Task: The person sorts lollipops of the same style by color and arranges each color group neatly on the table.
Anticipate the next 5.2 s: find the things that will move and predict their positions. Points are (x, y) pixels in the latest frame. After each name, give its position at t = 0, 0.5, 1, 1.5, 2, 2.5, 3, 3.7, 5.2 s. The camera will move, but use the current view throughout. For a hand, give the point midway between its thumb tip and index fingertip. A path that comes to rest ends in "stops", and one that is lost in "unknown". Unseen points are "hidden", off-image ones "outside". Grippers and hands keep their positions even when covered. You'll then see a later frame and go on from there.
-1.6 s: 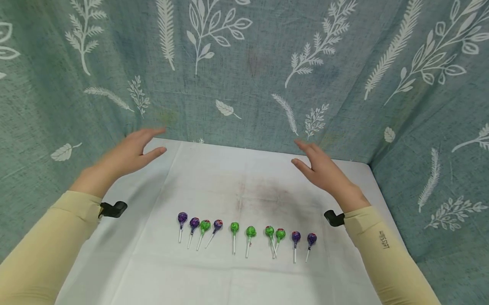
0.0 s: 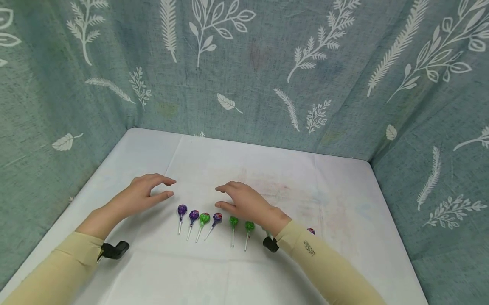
purple lollipop: (181, 215) (181, 215) (181, 214) (182, 212) (185, 189) (206, 171) (219, 159) stops
purple lollipop: (192, 220) (192, 220) (192, 220) (192, 220) (193, 221) (194, 221) (194, 220) (194, 220) (228, 174)
left hand: (166, 188) (172, 198) (177, 208) (178, 208) (183, 184) (204, 166) (214, 156) stops
right hand: (207, 198) (190, 209) (184, 212) (184, 213) (186, 214) (186, 214) (186, 215) (186, 215) (218, 168)

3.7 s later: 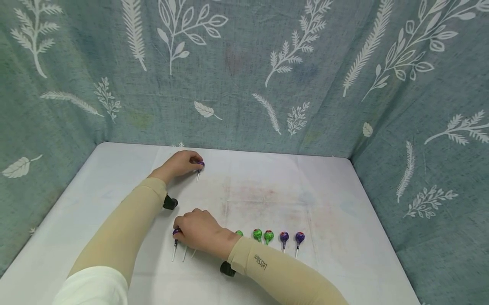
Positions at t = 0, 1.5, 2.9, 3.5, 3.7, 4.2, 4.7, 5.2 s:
purple lollipop: (176, 238) (211, 184) (217, 172) stops
left hand: (194, 164) (194, 164) (194, 165) (193, 166) (194, 165) (193, 162) (190, 164) (194, 175)
right hand: (168, 233) (200, 178) (207, 165) (206, 166) (206, 164) (213, 164) (221, 171) (233, 180)

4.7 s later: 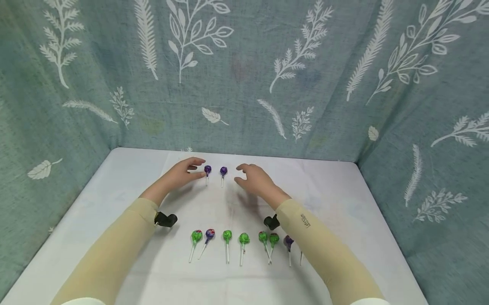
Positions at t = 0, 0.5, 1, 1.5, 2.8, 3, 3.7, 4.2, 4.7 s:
purple lollipop with red label: (208, 240) (208, 240) (208, 240) (208, 240) (209, 237) (210, 236) (221, 217) (235, 199) (241, 186)
left hand: (197, 167) (201, 177) (204, 189) (205, 211) (206, 232) (206, 231) (216, 210) (230, 193) (236, 179)
right hand: (227, 173) (239, 182) (254, 200) (267, 214) (279, 238) (279, 238) (280, 237) (283, 236) (284, 236)

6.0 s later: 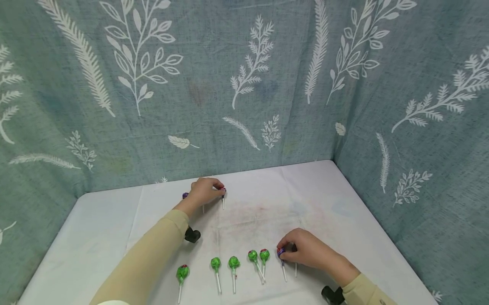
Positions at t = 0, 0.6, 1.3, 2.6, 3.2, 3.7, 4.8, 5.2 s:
purple lollipop: (282, 258) (281, 258) (282, 244) (273, 208) (259, 199) (249, 195) (236, 195) (237, 195)
right hand: (269, 253) (268, 253) (270, 237) (260, 202) (247, 195) (237, 191) (225, 191) (225, 190)

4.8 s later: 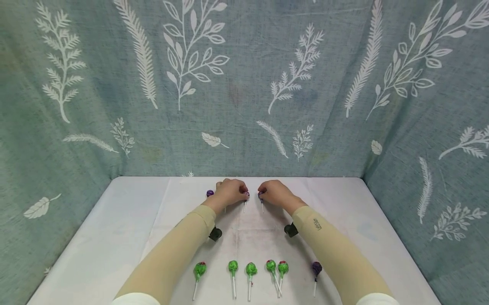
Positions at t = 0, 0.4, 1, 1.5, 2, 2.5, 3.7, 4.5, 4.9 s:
purple lollipop: (316, 274) (316, 274) (316, 274) (316, 274) (316, 274) (316, 274) (316, 274) (317, 271) (318, 262)
right hand: (250, 193) (250, 192) (251, 191) (263, 197) (277, 207) (291, 221) (304, 259) (305, 261) (306, 252)

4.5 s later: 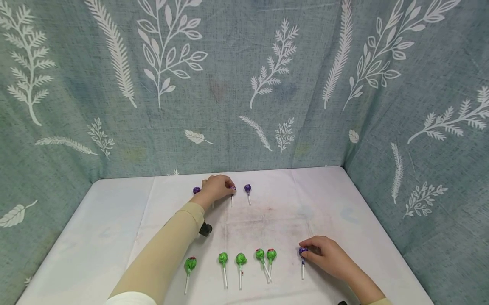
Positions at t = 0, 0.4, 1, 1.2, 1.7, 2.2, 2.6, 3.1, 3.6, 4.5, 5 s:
purple lollipop: (303, 258) (303, 248) (296, 226) (293, 220) (288, 207) (283, 201) (278, 197) (273, 192) (265, 192) (260, 192) (260, 192)
right hand: (291, 249) (292, 240) (284, 218) (282, 212) (277, 201) (271, 195) (266, 190) (260, 186) (253, 186) stops

